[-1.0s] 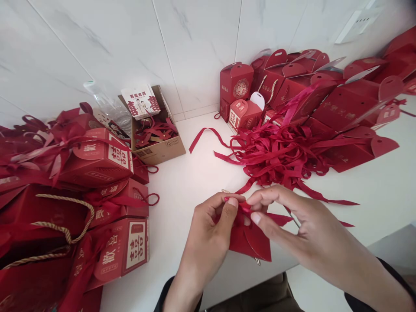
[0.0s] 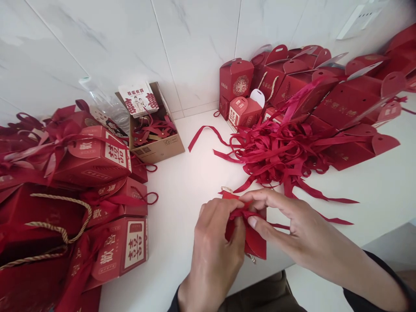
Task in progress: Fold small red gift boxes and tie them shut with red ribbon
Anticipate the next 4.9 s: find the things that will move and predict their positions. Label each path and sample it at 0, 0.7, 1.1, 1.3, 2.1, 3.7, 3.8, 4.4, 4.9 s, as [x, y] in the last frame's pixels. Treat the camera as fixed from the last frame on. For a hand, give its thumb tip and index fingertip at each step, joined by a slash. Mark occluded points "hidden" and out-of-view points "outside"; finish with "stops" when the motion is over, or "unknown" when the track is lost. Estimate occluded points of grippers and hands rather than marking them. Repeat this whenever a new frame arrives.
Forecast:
red ribbon tied in a bow: [243, 213] [249, 215] [248, 216] [247, 218] [245, 223] [248, 229] [247, 230] [247, 227] [244, 226]
left hand: [234, 215]/[245, 208] [241, 233]/[242, 222] [233, 221]/[239, 228] [220, 225]/[226, 239] [221, 229]/[221, 247] [227, 227]/[237, 227] [228, 228]/[237, 227] [227, 231]/[236, 228] [229, 234]/[237, 225]
right hand: [250, 212]/[239, 200] [254, 206]/[253, 212] [257, 208]/[255, 213] [264, 205]/[263, 211] [263, 207]/[264, 210] [257, 290]/[266, 302] [269, 277]/[271, 290] [258, 211]/[259, 215] [253, 216]/[251, 217]

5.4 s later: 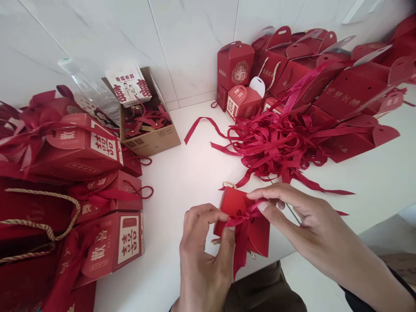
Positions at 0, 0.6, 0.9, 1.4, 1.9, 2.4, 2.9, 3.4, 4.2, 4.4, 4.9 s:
red gift box with gold rope handles: [243, 222] [245, 223] [246, 225] [237, 217] [239, 218] [239, 218] [244, 215] stops
red ribbon tied in a bow: [245, 218] [247, 219] [245, 217] [237, 213] [239, 213] [239, 212] [246, 209] stops
left hand: [225, 222]/[229, 220] [237, 224]/[244, 231] [232, 208]/[233, 230] [213, 214]/[218, 225] [217, 222]/[221, 224] [217, 222]/[225, 224] [233, 224]/[236, 226] [234, 217]/[244, 215] [221, 221]/[229, 234] [229, 222]/[228, 209] [237, 233]/[248, 232]
right hand: [258, 201]/[247, 197] [257, 196]/[251, 196] [255, 194]/[254, 201] [258, 196]/[257, 202] [254, 209]/[248, 208] [251, 204]/[250, 208] [260, 196]/[258, 196] [253, 206]/[249, 214] [254, 208]/[253, 215] stops

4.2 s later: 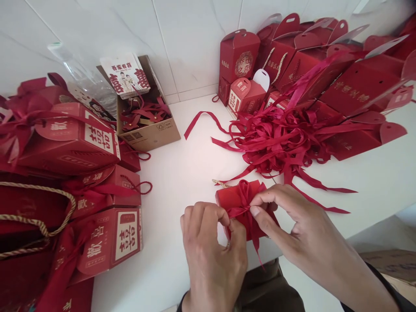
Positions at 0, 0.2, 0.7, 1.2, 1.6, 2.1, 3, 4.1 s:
red gift box with gold rope handles: [242, 211] [243, 212] [244, 212] [246, 213] [243, 213] [247, 212] [247, 212] [250, 216]
red ribbon tied in a bow: [246, 209] [246, 209] [248, 208] [246, 214] [247, 216] [249, 215] [250, 218] [251, 213]
left hand: [222, 219]/[230, 232] [230, 220]/[229, 206] [238, 230]/[250, 230] [235, 229]/[240, 232] [232, 234]/[239, 234] [232, 233]/[238, 234] [238, 229]/[242, 232] [231, 216]/[234, 217]
right hand: [256, 206]/[255, 213] [255, 205]/[255, 212] [256, 204]/[256, 212] [258, 220]/[254, 207] [248, 200]/[244, 193] [255, 205]/[261, 202] [248, 201]/[249, 209] [281, 191]/[276, 200]

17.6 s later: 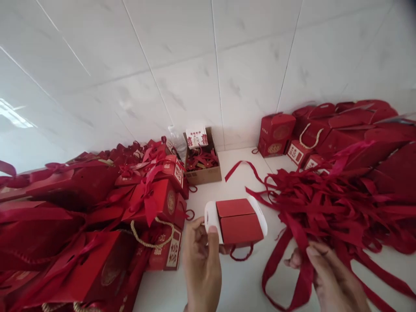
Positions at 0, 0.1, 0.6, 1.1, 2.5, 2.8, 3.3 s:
red gift box with white-lined flaps and red cord handles: [237, 222] [240, 254] [240, 278] [235, 278] [247, 284] [253, 287] [246, 300]
loose red ribbon strip: [303, 264] [311, 274] [299, 278] hidden hidden hidden hidden
red candy packets: hidden hidden hidden [230, 282] [236, 270] [242, 271] [241, 281]
left hand: [216, 224]/[211, 222] [210, 249]/[206, 248] [236, 304]/[235, 271] outside [226, 285]/[238, 287] [234, 291]/[242, 295] [221, 309]/outside
right hand: [307, 245]/[302, 257] [303, 247]/[302, 258] [289, 278]/[291, 266] [243, 269]/[247, 290] [264, 287]/[248, 251] [266, 288]/[251, 254] [263, 288]/[251, 254]

